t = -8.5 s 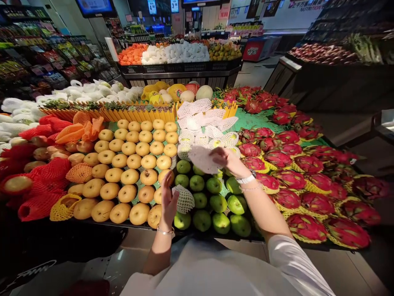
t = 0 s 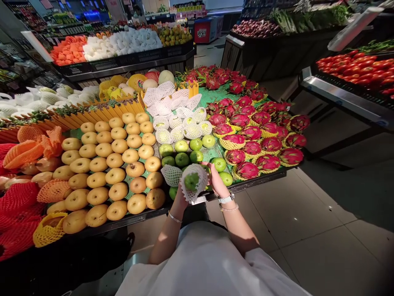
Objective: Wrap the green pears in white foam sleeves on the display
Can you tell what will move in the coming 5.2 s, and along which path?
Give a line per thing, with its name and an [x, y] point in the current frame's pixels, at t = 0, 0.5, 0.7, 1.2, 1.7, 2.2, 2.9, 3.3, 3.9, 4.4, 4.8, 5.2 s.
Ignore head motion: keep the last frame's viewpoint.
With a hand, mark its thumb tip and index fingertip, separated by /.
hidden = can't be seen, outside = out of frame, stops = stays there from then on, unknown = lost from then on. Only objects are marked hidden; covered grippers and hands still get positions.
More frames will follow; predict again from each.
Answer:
white foam sleeve: [193, 183] [186, 178] [186, 177] [189, 176] [196, 176] [195, 177] [193, 183] [193, 182] [214, 178] [223, 145] [215, 150] [213, 150]
green pear: [192, 181] [185, 176] [185, 176] [189, 174] [198, 176] [196, 177] [193, 180] [193, 178] [215, 178] [226, 144] [216, 149] [213, 149]
right hand: [210, 163]/[200, 164] [199, 174]/[200, 177] [199, 174]/[201, 177] [202, 171]/[194, 171] [209, 172]/[194, 171] [208, 173]/[195, 171] [205, 171]/[199, 167] [203, 180]/[201, 166] [216, 177]/[221, 166] [219, 150]/[237, 136] [210, 154]/[222, 143] [210, 155]/[216, 142]

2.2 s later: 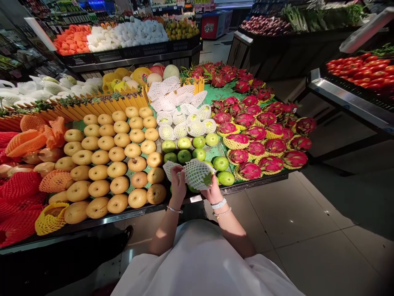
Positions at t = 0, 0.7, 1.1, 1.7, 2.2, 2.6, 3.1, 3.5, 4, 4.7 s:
white foam sleeve: [198, 174] [195, 180] [195, 180] [216, 177] [227, 144] [218, 148] [216, 149] [211, 148] [214, 150] [214, 150]
green pear: [199, 174] [195, 177] [195, 175] [217, 176] [230, 143] [219, 148] [216, 148] [210, 147] [214, 150] [214, 150]
left hand: [185, 173]/[182, 169] [203, 192]/[184, 170] [203, 190]/[181, 167] [215, 194]/[209, 168] [204, 189]/[206, 179] [202, 171]/[208, 166] [211, 140]/[214, 139] [211, 133]/[213, 132] [192, 158]/[197, 149] [180, 184]/[173, 170]
right hand: [211, 172]/[197, 169] [208, 169]/[201, 164] [206, 178]/[204, 164] [218, 176]/[223, 165] [223, 148]/[242, 135] [213, 153]/[225, 142] [212, 154]/[219, 141] [209, 152]/[213, 141] [198, 111]/[196, 113] [190, 93]/[186, 93]

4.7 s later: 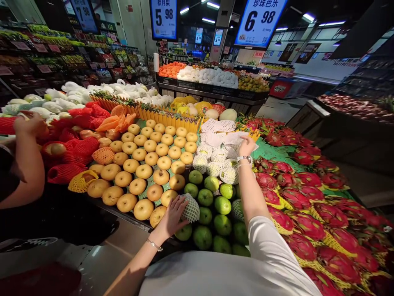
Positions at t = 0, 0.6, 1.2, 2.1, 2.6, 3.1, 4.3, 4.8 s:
white foam sleeve: [237, 140] [198, 186] [191, 209] [203, 230] [200, 234] [193, 221] [168, 217] [181, 218]
green pear: [246, 195] [246, 195] [246, 195] [246, 195] [246, 195] [246, 195] [243, 189] [258, 190]
left hand: [189, 221]/[189, 202] [187, 199]/[184, 190] [181, 213]/[176, 212] [191, 231]/[192, 237] [195, 237]/[198, 238] [193, 224]/[193, 221] [170, 228]/[169, 200] unknown
right hand: [244, 140]/[239, 138] [209, 188]/[206, 183] [205, 212]/[211, 206] [210, 227]/[205, 224] unknown

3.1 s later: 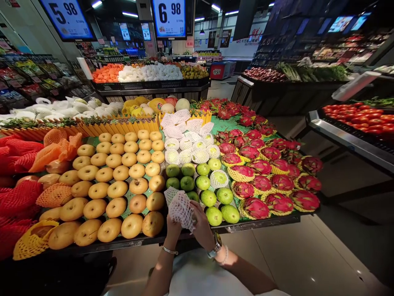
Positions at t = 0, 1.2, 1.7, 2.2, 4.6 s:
white foam sleeve: [182, 210] [156, 220] [170, 214] [181, 209] [224, 215]
green pear: [214, 164] [214, 163] [224, 158] [195, 204] [224, 210]
left hand: [184, 213]/[183, 210] [162, 228]/[152, 204] unknown
right hand: [186, 217]/[183, 203] [212, 164]/[214, 157] [217, 163]/[226, 152] [191, 217]/[194, 194] unknown

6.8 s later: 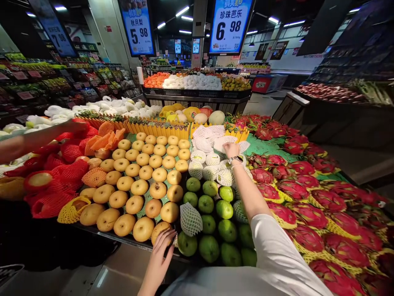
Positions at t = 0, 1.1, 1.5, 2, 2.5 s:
white foam sleeve: [227, 144] [195, 234] [206, 244] [202, 252] [209, 250]
left hand: [172, 245]/[177, 234] [177, 236]/[170, 236] [197, 254]/[189, 239] [193, 252]/[191, 248] [195, 252]/[195, 235]
right hand: [224, 147]/[223, 147] [213, 246]/[215, 244] [223, 257]/[223, 260] [219, 269]/[219, 271] [222, 270]/[213, 263]

